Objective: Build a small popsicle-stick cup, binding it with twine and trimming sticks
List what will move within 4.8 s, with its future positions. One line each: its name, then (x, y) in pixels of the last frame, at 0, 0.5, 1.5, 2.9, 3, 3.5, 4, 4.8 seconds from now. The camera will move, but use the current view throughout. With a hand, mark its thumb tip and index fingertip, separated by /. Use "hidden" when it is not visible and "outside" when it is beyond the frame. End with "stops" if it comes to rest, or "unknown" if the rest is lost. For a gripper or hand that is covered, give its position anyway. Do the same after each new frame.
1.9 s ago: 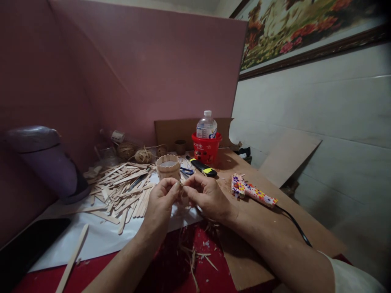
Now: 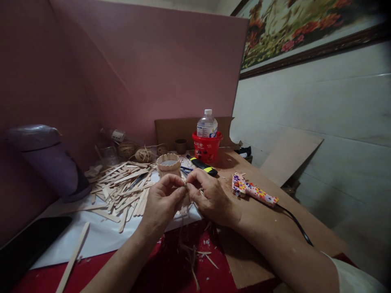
left hand: (192, 185)/(183, 187) (190, 182)/(182, 187) (186, 187)/(186, 187) (187, 192)/(187, 187) (189, 188)/(188, 184) (187, 182)/(185, 186) (191, 186)/(190, 193) (186, 189)/(188, 193)

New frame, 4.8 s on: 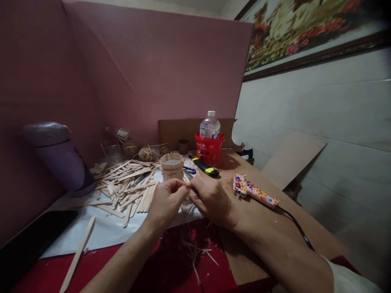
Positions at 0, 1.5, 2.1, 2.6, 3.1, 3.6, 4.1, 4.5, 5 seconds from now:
left hand: (189, 187)/(190, 191) (183, 196)/(179, 200) (186, 186)/(183, 181) (188, 183)/(182, 180) (189, 183)/(182, 181) (189, 184)/(183, 181) (189, 183)/(186, 183) (188, 189)/(190, 189) (191, 186)/(188, 190)
right hand: (190, 189)/(189, 191) (187, 196)/(186, 202) (195, 183)/(189, 182) (191, 186)/(185, 185) (190, 186)/(188, 189) (188, 185)/(190, 191) (190, 185)/(191, 190) (191, 187)/(192, 194) (192, 189)/(191, 197)

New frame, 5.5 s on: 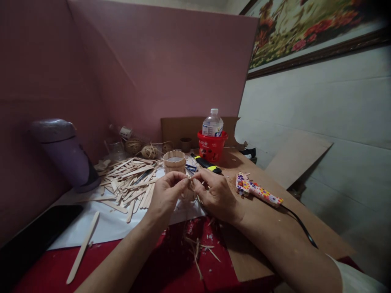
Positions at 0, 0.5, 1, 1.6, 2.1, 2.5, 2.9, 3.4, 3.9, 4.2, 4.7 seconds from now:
length of jute twine: (190, 181) (186, 180) (183, 170) (182, 177) (182, 179) (182, 177) (183, 177) (181, 182) (193, 178) (188, 178) (192, 176)
thin twine strand: hidden hidden hidden hidden hidden hidden hidden (137, 169) (173, 151) (163, 101) hidden
left hand: (191, 180)/(188, 182) (169, 166)/(163, 171) (140, 159)/(131, 162) (132, 160)/(121, 160) (137, 161)/(133, 160) (144, 164)/(138, 159) (142, 163)/(139, 158) (140, 160)/(132, 152) (168, 154)/(175, 161) (149, 105)/(156, 106) (184, 147)/(180, 134)
right hand: (194, 181)/(192, 185) (193, 183)/(192, 185) (194, 171)/(194, 179) (190, 176)/(196, 184) (192, 181)/(191, 184) (192, 181)/(190, 182) (193, 181)/(190, 183) (193, 184)/(188, 187) (202, 179)/(198, 167) (194, 184)/(187, 181) (200, 170)/(195, 174)

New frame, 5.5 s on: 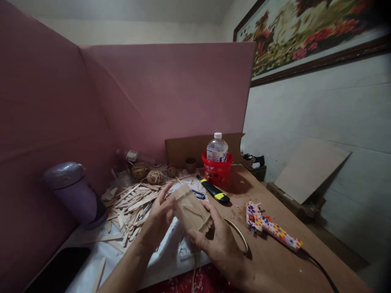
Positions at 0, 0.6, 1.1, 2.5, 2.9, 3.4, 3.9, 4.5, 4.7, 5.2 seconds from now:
popsicle-stick cup: (191, 212) (193, 209) (191, 211) (185, 204) (184, 205) (184, 206) (194, 208) (195, 204) stops
length of jute twine: (195, 265) (194, 260) (193, 257) (193, 255) (193, 256) (193, 257) (194, 260) stops
left hand: (176, 195)/(175, 182) (195, 207)/(194, 202) (186, 206)/(196, 202) (180, 201)/(187, 194) (182, 200)/(190, 194) (184, 201)/(190, 197) (183, 200)/(189, 197) (178, 198)/(190, 192) (177, 198)/(190, 192) (180, 199)/(193, 194)
right hand: (192, 230)/(200, 200) (192, 230)/(206, 199) (201, 242)/(201, 203) (213, 220)/(203, 209) (208, 222)/(199, 213) (204, 224)/(195, 212) (198, 220)/(205, 200) (210, 203)/(194, 201) stops

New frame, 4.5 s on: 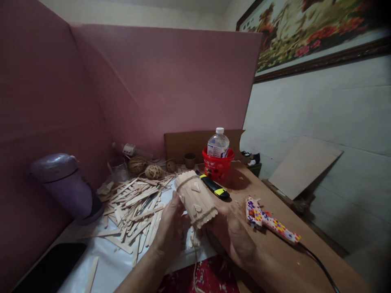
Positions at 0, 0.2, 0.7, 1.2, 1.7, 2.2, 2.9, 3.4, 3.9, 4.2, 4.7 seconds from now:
left hand: (180, 193)/(192, 187) (179, 194)/(192, 187) (182, 194)/(195, 190) (186, 195)/(195, 192) (185, 196)/(193, 191) (189, 197)/(194, 187) (193, 201)/(194, 189) (188, 201)/(196, 192) (187, 200)/(193, 183) (190, 198)/(192, 181) (191, 199)/(192, 186)
right hand: (214, 199)/(196, 196) (214, 200)/(196, 197) (214, 199)/(197, 199) (214, 197)/(195, 198) (211, 203)/(193, 200) (209, 207)/(194, 194) (212, 206)/(196, 197) (211, 211)/(196, 192) (204, 217)/(205, 194) (205, 214)/(206, 194) (201, 215)/(204, 195)

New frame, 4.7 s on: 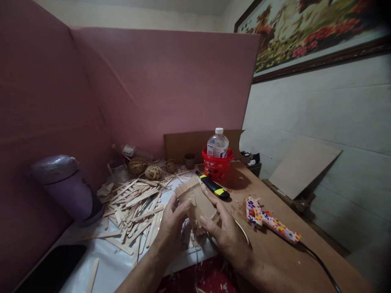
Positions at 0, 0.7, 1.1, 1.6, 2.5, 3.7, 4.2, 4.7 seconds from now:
popsicle-stick cup: (195, 203) (196, 205) (194, 206) (199, 217) stops
length of jute twine: (196, 259) (196, 260) (197, 260) (208, 211) (205, 213) stops
left hand: (192, 199)/(192, 186) (192, 200)/(191, 186) (194, 201)/(192, 188) (205, 210)/(199, 195) (205, 210)/(191, 191) stops
right hand: (201, 215)/(204, 195) (203, 215)/(202, 197) (201, 215)/(200, 200) (213, 213)/(210, 214) (211, 214)/(208, 216) (211, 217)/(210, 220) stops

